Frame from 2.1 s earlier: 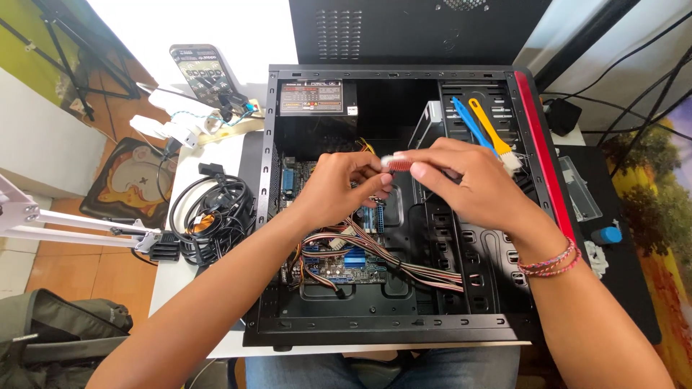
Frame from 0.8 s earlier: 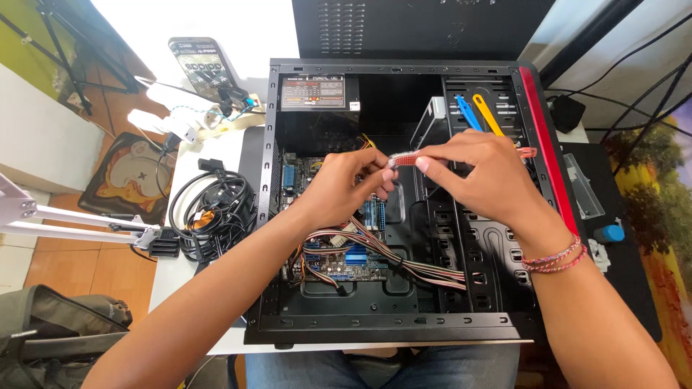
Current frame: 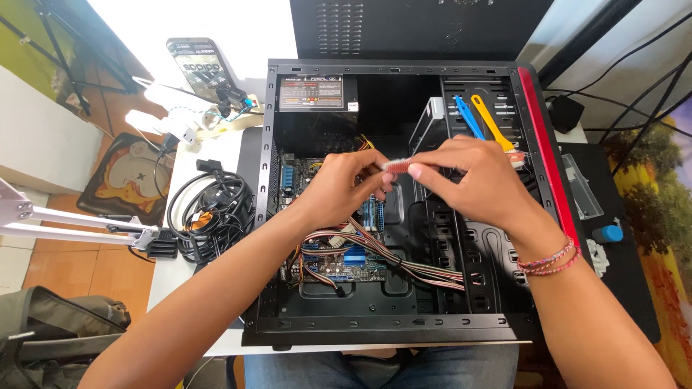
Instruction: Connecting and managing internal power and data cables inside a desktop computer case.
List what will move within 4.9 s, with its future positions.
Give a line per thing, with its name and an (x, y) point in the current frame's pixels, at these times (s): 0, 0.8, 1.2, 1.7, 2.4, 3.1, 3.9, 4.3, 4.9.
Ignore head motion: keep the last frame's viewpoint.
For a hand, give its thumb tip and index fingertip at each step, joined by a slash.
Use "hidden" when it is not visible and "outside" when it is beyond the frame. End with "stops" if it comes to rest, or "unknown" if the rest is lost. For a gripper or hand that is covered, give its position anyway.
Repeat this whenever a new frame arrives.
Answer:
red toothbrush: (407, 166) (405, 170) (432, 138) (429, 142) (412, 167) (406, 173) (411, 167) (406, 176) (409, 166)
left hand: (389, 176)/(388, 177) (391, 178)/(388, 178) (393, 179)/(391, 178) (393, 173)/(394, 174) (392, 178)/(390, 174) (390, 181)/(392, 169) (390, 180)/(392, 151) stops
right hand: (413, 172)/(406, 163) (416, 172)/(409, 163) (434, 148)/(428, 141) (438, 145)/(434, 141) (419, 170)/(426, 166) stops

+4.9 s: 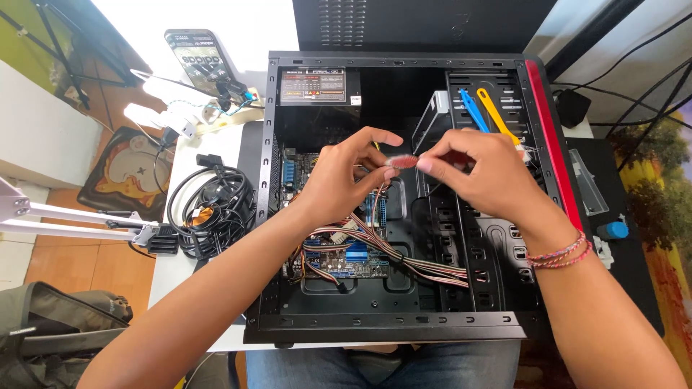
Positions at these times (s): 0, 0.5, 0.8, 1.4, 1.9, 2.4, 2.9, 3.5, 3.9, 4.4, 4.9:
red toothbrush: (414, 161) (418, 159) (426, 151) (412, 168) (413, 164) (433, 144) (419, 161) (424, 159) (462, 101) (445, 136) (446, 144)
left hand: (392, 172)/(398, 141) (393, 172)/(396, 142) (395, 172)/(400, 144) (393, 167)/(395, 161) (393, 168)/(398, 149) (392, 167)/(398, 147) (393, 170)/(401, 147) (394, 171)/(401, 147) (396, 173)/(407, 148) (397, 176)/(398, 166) (395, 174)/(398, 161)
right hand: (422, 168)/(429, 164) (427, 162)/(435, 161) (435, 155)/(439, 152) (423, 169)/(429, 161) (424, 166)/(431, 161) (437, 151)/(445, 149) (427, 164)/(432, 161) (429, 165)/(435, 162) (462, 122)/(464, 116) (440, 144)/(446, 132) (423, 168)/(438, 161)

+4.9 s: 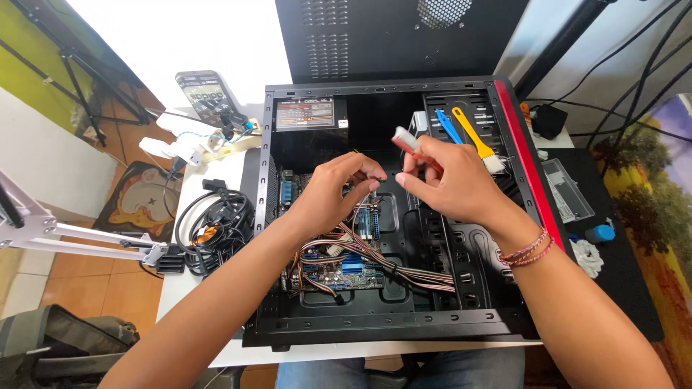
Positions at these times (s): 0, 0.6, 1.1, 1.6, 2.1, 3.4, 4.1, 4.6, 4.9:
red toothbrush: (422, 157) (404, 169) (402, 175) (407, 149) (395, 167) (416, 143) (400, 175) (399, 177) (404, 167)
thin red and white connector wires: (362, 202) (365, 203) (364, 206) (362, 200) (365, 204) (377, 196) stops
left hand: (377, 186)/(379, 174) (379, 185)/(377, 161) (379, 191)/(377, 164) (368, 182)/(372, 176) (374, 187)/(375, 181) (378, 186)/(383, 165) (380, 190)/(383, 153) stops
right hand: (402, 180)/(416, 172) (392, 187)/(396, 178) (388, 189)/(392, 182) (418, 155)/(407, 151) (391, 179)/(390, 176) (423, 153)/(411, 145) (412, 176)/(400, 166) (412, 178)/(400, 169) (410, 179)/(401, 172)

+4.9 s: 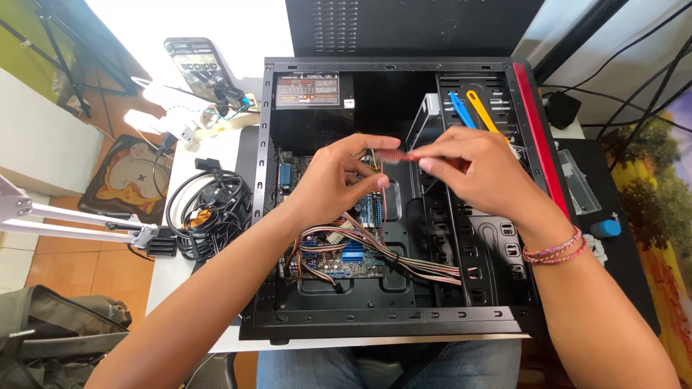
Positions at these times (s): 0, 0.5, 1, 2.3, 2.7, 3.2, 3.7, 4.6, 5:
red toothbrush: (413, 158) (413, 158) (413, 161) (415, 164) (410, 171) (410, 173) (411, 178) (414, 164) (410, 182)
thin red and white connector wires: (384, 190) (384, 187) (383, 184) (385, 181) (384, 182) (386, 183) (388, 174) stops
left hand: (388, 181)/(394, 143) (391, 185)/(396, 139) (388, 184)/(397, 137) (389, 188)/(399, 133) (386, 188)/(397, 133) (389, 188)/(398, 131) (389, 194)/(400, 131) stops
right hand: (419, 171)/(410, 163) (421, 172)/(412, 162) (421, 173)/(414, 165) (420, 175)/(416, 169) (420, 176)/(416, 170) (420, 178)/(416, 171) (419, 179)/(417, 171) (422, 179)/(414, 173) (420, 182)/(415, 177)

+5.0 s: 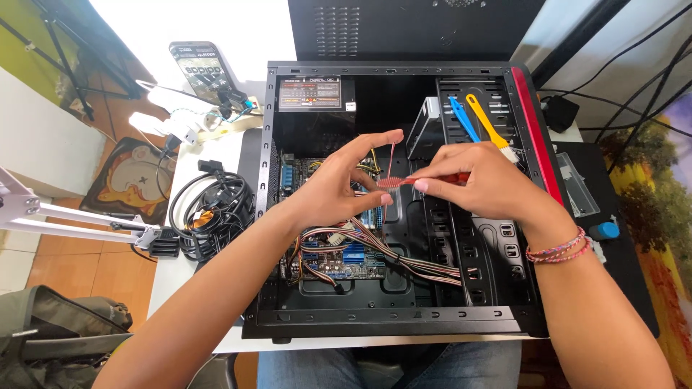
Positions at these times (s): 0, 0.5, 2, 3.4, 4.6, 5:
red toothbrush: (411, 182) (411, 177) (402, 162) (425, 147) (417, 176) (418, 164)
left hand: (389, 198)/(401, 134) (389, 199)/(401, 136) (386, 198)/(396, 130) (382, 179)/(388, 153) (384, 189)/(394, 151) (384, 187)/(393, 147)
right hand: (421, 182)/(416, 177) (421, 184)/(416, 177) (396, 176)/(396, 170) (435, 154)/(422, 149) (434, 173)/(427, 166) (435, 176)/(428, 167)

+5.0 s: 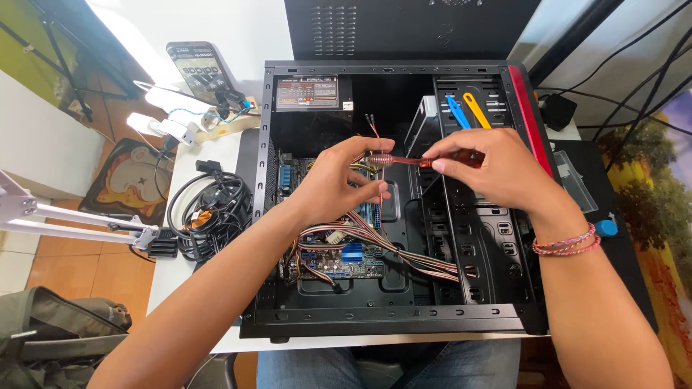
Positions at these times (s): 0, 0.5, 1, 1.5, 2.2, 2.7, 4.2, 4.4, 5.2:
red toothbrush: (417, 162) (422, 163) (416, 169) (411, 178) (403, 205) (413, 189) (410, 216) (411, 217) (472, 118)
thin red and white connector wires: (383, 171) (382, 173) (372, 160) (370, 162) (372, 161) (371, 164) (371, 165) (371, 164) (375, 167)
left hand: (383, 185)/(392, 145) (381, 186)/(390, 144) (373, 166)/(380, 137) (370, 166)/(379, 136) (375, 169)/(384, 138) (378, 186)/(386, 151) (374, 180)/(384, 146) (374, 180)/(385, 147) (382, 181)/(388, 162)
right hand: (434, 174)/(427, 165) (438, 173)/(433, 164) (429, 177)/(428, 169) (421, 185)/(418, 177) (414, 201)/(413, 192) (426, 193)/(424, 183) (421, 209)/(422, 203) (421, 210)/(422, 206) (477, 133)/(475, 117)

